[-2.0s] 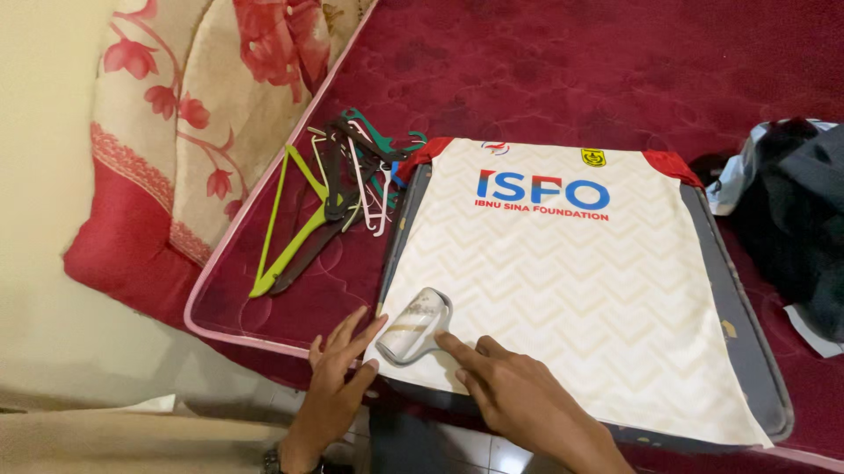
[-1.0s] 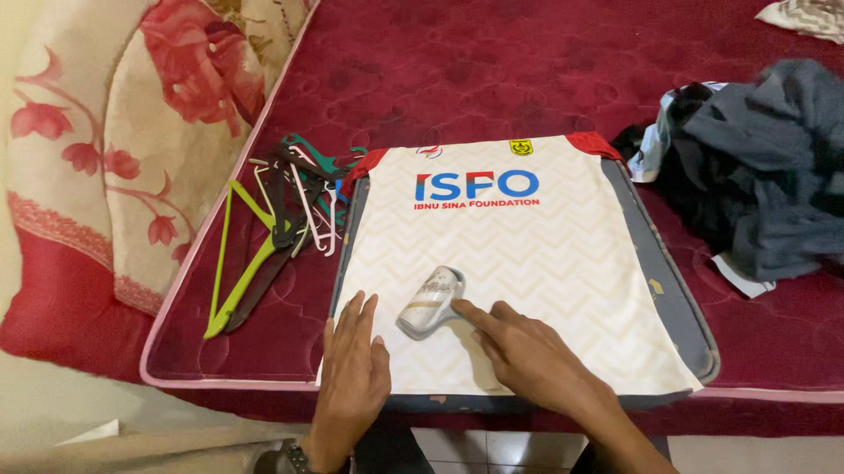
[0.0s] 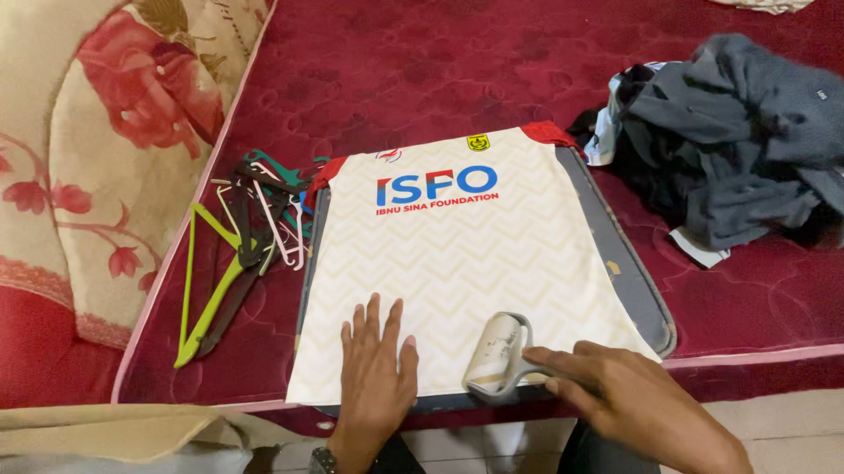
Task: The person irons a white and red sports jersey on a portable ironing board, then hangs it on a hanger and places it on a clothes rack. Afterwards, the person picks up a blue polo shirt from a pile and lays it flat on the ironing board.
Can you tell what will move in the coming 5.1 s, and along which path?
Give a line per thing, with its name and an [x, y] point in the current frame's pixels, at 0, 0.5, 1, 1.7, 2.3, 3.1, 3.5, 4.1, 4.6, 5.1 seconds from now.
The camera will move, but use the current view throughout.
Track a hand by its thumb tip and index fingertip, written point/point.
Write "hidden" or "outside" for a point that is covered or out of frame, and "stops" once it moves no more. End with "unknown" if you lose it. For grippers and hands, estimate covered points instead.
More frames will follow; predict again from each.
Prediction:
grey-handled lint roller: [502, 357] [454, 318] [540, 350] [500, 294] [502, 288] [623, 348] [575, 297] [532, 239] [562, 267] [568, 268]
left hand: [410, 341]/[392, 301] [412, 344]/[394, 307] [411, 346]/[396, 305] [466, 343]/[435, 297] [463, 341]/[429, 300] [513, 343]/[480, 293] [519, 345]/[483, 295] [512, 346]/[481, 293] stops
right hand: [553, 385]/[529, 353] [496, 345]/[470, 310] [593, 376]/[566, 342] [538, 319]/[517, 288] [546, 315]/[521, 282] [676, 390]/[653, 350] [603, 345]/[596, 298] [552, 273]/[548, 242] [602, 308]/[585, 269] [595, 309]/[587, 267]

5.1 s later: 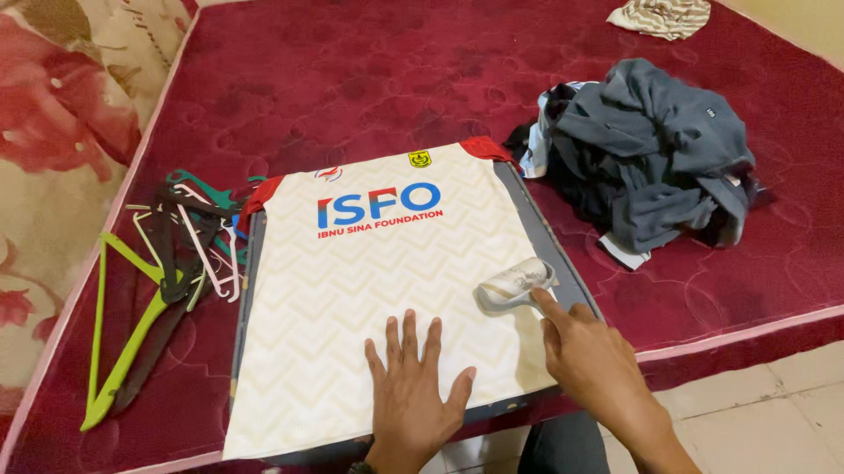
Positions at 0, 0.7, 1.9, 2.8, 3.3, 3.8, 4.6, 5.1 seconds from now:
grey-handled lint roller: [518, 286] [488, 236] [483, 228] [456, 188] [455, 185] [434, 161] [451, 181] [424, 158]
left hand: [470, 373]/[432, 320] [467, 372]/[429, 321] [433, 262]/[400, 227] [437, 269]/[389, 227] [430, 252]/[386, 213] stops
right hand: [546, 326]/[536, 284] [504, 263]/[502, 231] [497, 256]/[495, 227] [475, 211]/[468, 193] [472, 201]/[463, 182] [451, 177]/[444, 160] [464, 197]/[459, 175] [438, 174]/[432, 153]

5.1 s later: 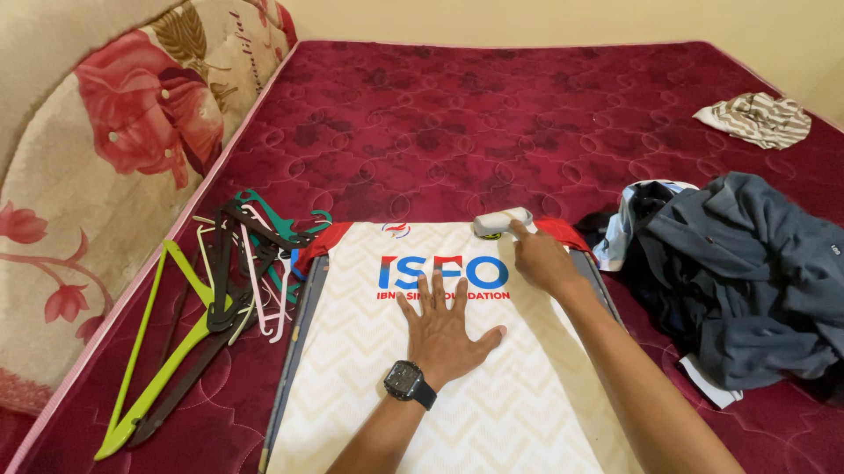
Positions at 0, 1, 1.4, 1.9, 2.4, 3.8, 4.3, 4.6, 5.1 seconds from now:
grey-handled lint roller: [505, 224] [474, 230] [478, 235] [489, 256] [461, 229] [453, 234] [455, 258] [430, 234] [436, 241]
left hand: [503, 333]/[458, 278] [500, 326]/[450, 272] [498, 326]/[449, 272] [489, 319]/[441, 272] [484, 317]/[441, 273] [451, 303]/[403, 268] [444, 307]/[390, 271] stops
right hand: [518, 244]/[515, 221] [498, 250]/[495, 228] [504, 257]/[497, 234] [519, 278]/[510, 255] [482, 251]/[479, 229] [476, 255]/[470, 231] [481, 276]/[471, 255] [458, 251]/[447, 230] [466, 260]/[456, 236]

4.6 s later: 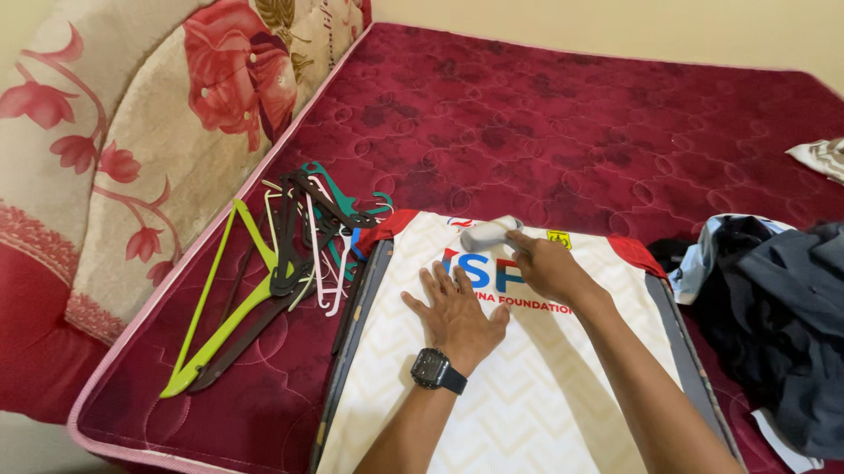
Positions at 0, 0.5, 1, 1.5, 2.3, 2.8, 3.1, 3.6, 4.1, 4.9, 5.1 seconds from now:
grey-handled lint roller: [493, 236] [501, 243] [472, 230] [453, 218] [478, 243] [463, 229] [451, 217] [445, 247] [440, 275] [457, 225] [452, 229]
left hand: [504, 312]/[451, 266] [500, 310]/[453, 266] [490, 301]/[448, 264] [490, 303]/[453, 263] [425, 241]/[418, 230] [419, 240]/[414, 217] [423, 245]/[414, 216] [456, 253]/[443, 266] [438, 296]/[419, 277] [452, 240]/[437, 231] [448, 245]/[432, 236]
right hand: [521, 256]/[511, 234] [530, 267]/[521, 241] [500, 251]/[489, 229] [473, 236]/[467, 214] [504, 270]/[493, 242] [488, 250]/[478, 229] [470, 238]/[465, 217] [457, 267]/[443, 259] [474, 275]/[484, 237] [474, 286]/[491, 233] [474, 286]/[491, 233]

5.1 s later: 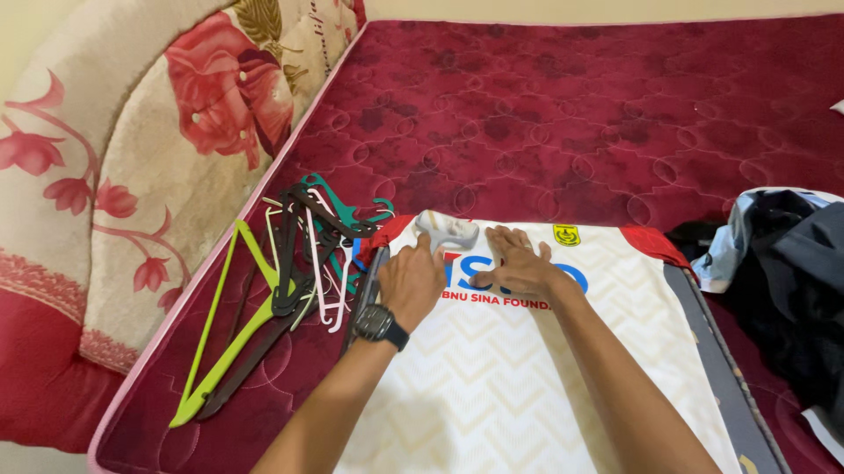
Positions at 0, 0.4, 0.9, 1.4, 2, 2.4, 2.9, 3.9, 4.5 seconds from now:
grey-handled lint roller: [444, 233] [413, 281] [418, 269] [426, 244] [427, 242] [405, 279] [378, 321] [359, 404] [389, 398]
left hand: [441, 251]/[425, 243] [406, 304]/[390, 289] [413, 287]/[396, 283] [423, 263]/[408, 250] [419, 262]/[403, 245] [393, 306]/[378, 283] [366, 356]/[351, 332] [358, 464]/[340, 427] outside
right hand: [476, 290]/[492, 230] [472, 290]/[488, 232] [471, 291]/[488, 233] [471, 293]/[487, 235] [477, 293]/[489, 234] [474, 295]/[489, 232] [491, 323]/[507, 263] [363, 451]/[373, 424] [378, 439]/[400, 400]

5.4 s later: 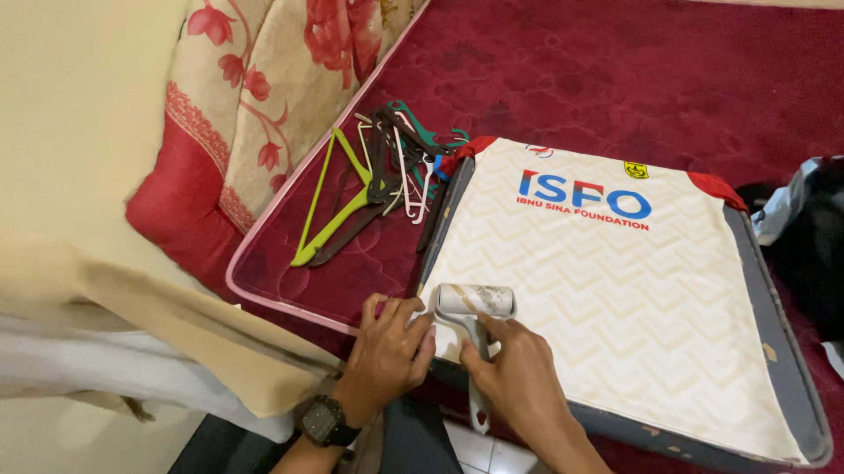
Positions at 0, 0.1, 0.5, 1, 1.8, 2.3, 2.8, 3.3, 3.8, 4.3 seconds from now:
grey-handled lint roller: [473, 311] [468, 299] [454, 312] [488, 342] [511, 354] [552, 354] [552, 360] [629, 408] [584, 358] [600, 375]
left hand: [430, 333]/[427, 322] [432, 333]/[428, 317] [399, 332]/[409, 320] [430, 305]/[437, 283] [457, 330]/[434, 309] [488, 324]/[486, 296] [497, 324]/[494, 302] stops
right hand: [465, 342]/[482, 311] [460, 329]/[477, 305] [445, 346]/[461, 319] [491, 393]/[501, 344] [541, 401]/[529, 357] [596, 397]/[580, 349] [607, 395]/[582, 359] [704, 454]/[680, 411] [639, 387]/[622, 350] [656, 405]/[637, 369]

